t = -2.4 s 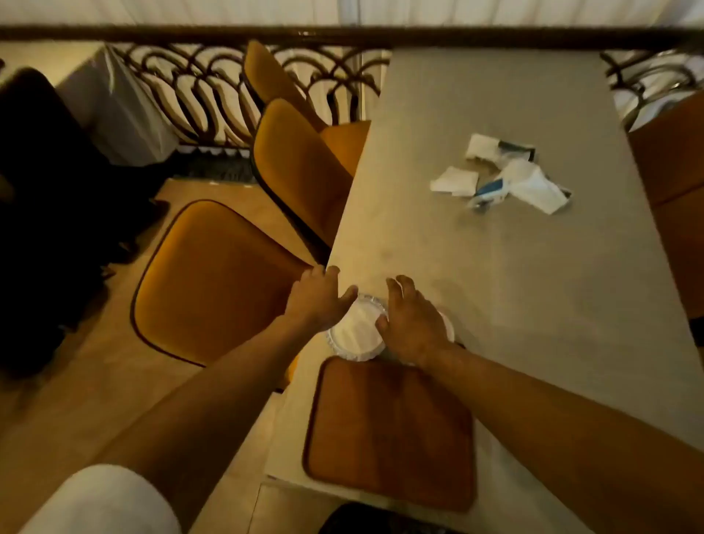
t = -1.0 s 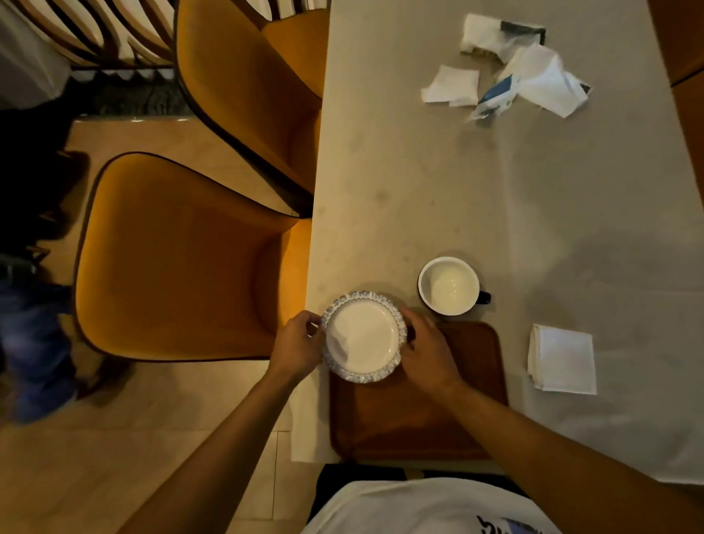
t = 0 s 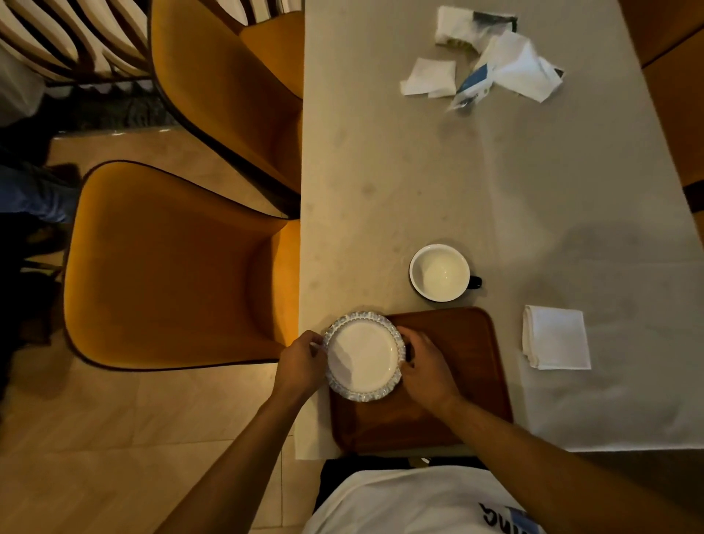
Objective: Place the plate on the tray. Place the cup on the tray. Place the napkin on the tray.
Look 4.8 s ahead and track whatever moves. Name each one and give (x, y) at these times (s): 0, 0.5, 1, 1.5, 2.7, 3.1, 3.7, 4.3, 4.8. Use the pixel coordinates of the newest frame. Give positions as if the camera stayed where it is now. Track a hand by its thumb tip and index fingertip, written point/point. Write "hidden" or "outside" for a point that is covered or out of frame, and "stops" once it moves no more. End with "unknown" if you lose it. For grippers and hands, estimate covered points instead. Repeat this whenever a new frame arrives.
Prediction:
dark cup with white inside: (440, 273) (440, 273) (440, 273) (438, 273) (467, 333) (465, 327) stops
left hand: (322, 348)/(325, 344) (323, 349)/(325, 345) (350, 299)/(346, 290) (413, 274)/(418, 263) (445, 345)/(447, 327) (445, 340)/(442, 319) (438, 328)/(428, 315) (553, 350)/(544, 341) (549, 348)/(536, 343)
right hand: (401, 363)/(396, 328) (402, 360)/(395, 326) (448, 293)/(465, 273) (461, 284)/(460, 258) (493, 337)/(482, 306) (489, 331)/(481, 302) (525, 319)/(527, 296) (589, 351)/(592, 341) (575, 346)/(571, 336)

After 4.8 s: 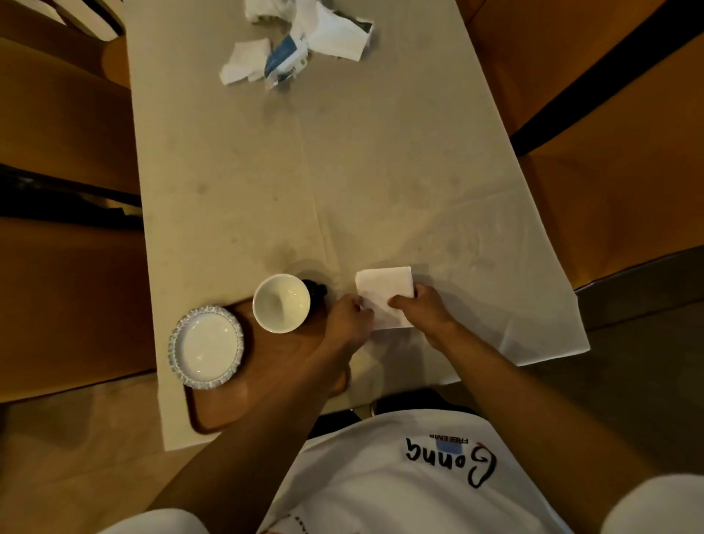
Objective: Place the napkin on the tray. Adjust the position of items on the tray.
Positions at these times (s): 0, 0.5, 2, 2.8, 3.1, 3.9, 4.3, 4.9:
folded white napkin: (385, 296) (371, 323) (297, 367) (298, 368) (297, 369) (292, 373) stops
left hand: (367, 304)/(364, 301) (353, 342)/(347, 330) (284, 392)/(267, 347) (289, 391)/(268, 343) (287, 391)/(268, 344) (276, 393)/(267, 358) (187, 381)/(188, 375) (171, 360)/(173, 350)
right hand: (391, 297)/(399, 288) (375, 327)/(373, 313) (323, 379)/(312, 331) (329, 383)/(312, 325) (329, 374)/(312, 326) (310, 378)/(304, 332) (236, 356)/(239, 324) (239, 336)/(234, 310)

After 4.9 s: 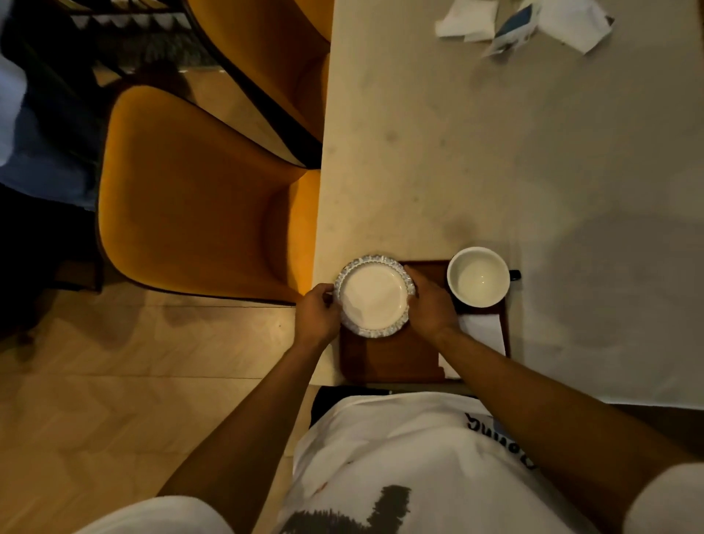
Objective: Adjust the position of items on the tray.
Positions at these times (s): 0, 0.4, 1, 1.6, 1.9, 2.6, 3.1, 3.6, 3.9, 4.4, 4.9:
white plate with patterned rim: (374, 295) (374, 299) (374, 322) (375, 340) (375, 344) (377, 346) (398, 354) stops
dark cup with white inside: (479, 276) (479, 276) (479, 276) (479, 276) (479, 276) (479, 276) (479, 276) (479, 277) (470, 277) (435, 277) (427, 277)
left hand: (338, 299)/(336, 289) (337, 307)/(337, 293) (338, 328)/(334, 313) (337, 346)/(336, 330) (337, 350)/(337, 334) (338, 351)/(331, 331) (441, 276)/(438, 263) (451, 290)/(459, 264) (441, 288)/(451, 263) (406, 288)/(407, 263) (400, 288)/(401, 264)
right hand: (411, 295)/(405, 269) (411, 302)/(407, 276) (410, 328)/(411, 317) (408, 344)/(412, 334) (409, 347)/(415, 337) (414, 340)/(416, 336) (524, 272)/(526, 257) (508, 278)/(498, 258) (498, 277)/(487, 256) (463, 279)/(453, 258) (458, 276)/(449, 257)

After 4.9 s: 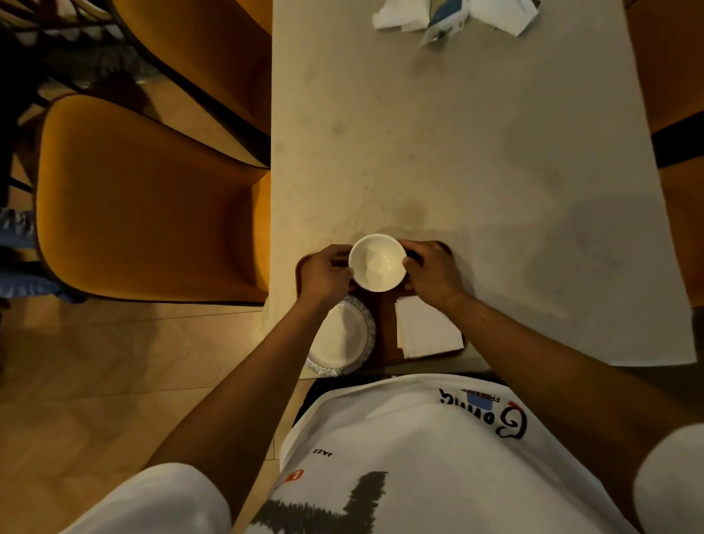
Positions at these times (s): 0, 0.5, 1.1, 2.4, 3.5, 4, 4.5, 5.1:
folded white napkin: (427, 328) (427, 328) (439, 325) (436, 323) (427, 317) stops
left hand: (351, 276)/(352, 252) (359, 309)/(364, 312) (412, 327)/(404, 310) (418, 346)/(420, 325) (430, 350)/(419, 311) (427, 350)/(421, 314) (428, 349)/(422, 312) (420, 345)/(414, 314)
right hand: (406, 259)/(397, 241) (444, 284)/(440, 270) (454, 314)/(449, 292) (449, 315)/(454, 297) (434, 342)/(434, 295) (431, 349)/(434, 294) (431, 343)/(433, 292) (433, 344)/(438, 304)

